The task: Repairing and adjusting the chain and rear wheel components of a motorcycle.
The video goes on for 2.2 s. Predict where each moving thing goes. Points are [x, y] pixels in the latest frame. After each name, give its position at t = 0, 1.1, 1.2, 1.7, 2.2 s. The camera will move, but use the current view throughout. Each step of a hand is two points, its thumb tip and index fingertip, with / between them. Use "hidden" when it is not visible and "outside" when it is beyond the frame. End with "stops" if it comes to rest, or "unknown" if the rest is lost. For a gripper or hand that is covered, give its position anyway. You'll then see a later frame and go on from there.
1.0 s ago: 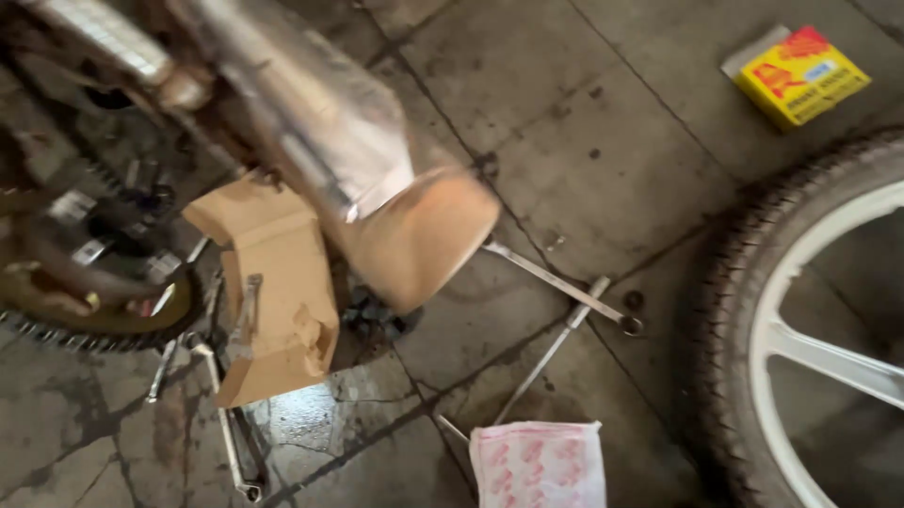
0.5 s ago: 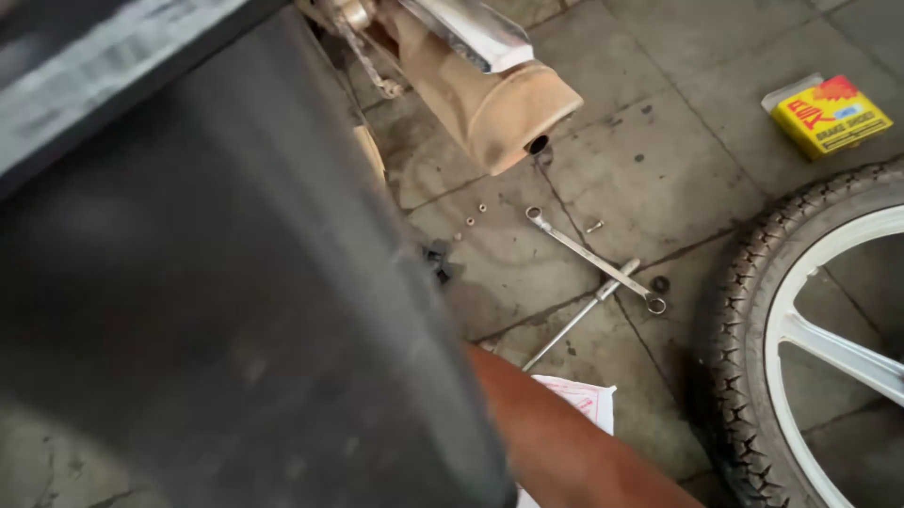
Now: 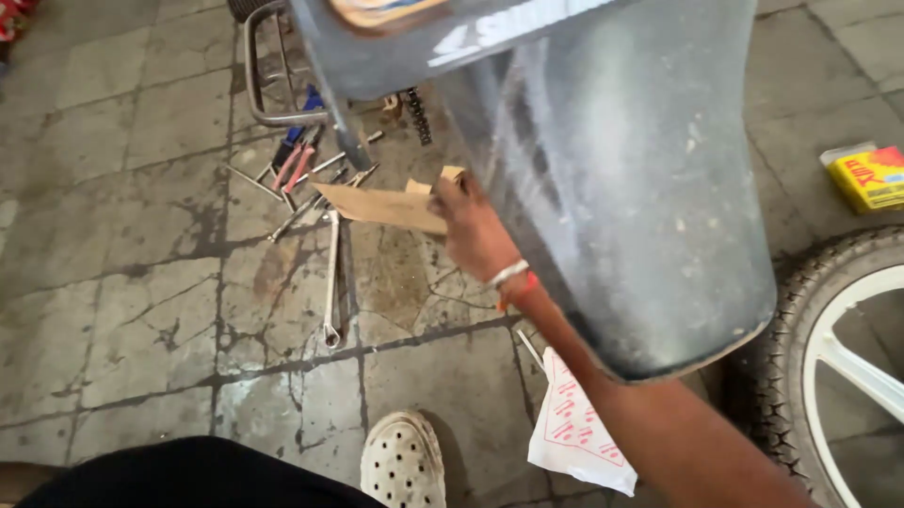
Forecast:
flattened brown cardboard box: [388, 206] [200, 256] [211, 284] [194, 301] [194, 301]
small silver spanner: [448, 222] [448, 222] [448, 222] [429, 221] [353, 242]
left hand: outside/[65, 233] [161, 341]/[178, 327] [170, 352]/[187, 343] [280, 328]/[221, 330] [316, 292]/[289, 280]
right hand: [419, 221]/[416, 202] [498, 370]/[498, 344] [503, 352]/[508, 329] [435, 242]/[466, 208] [465, 273]/[478, 243]

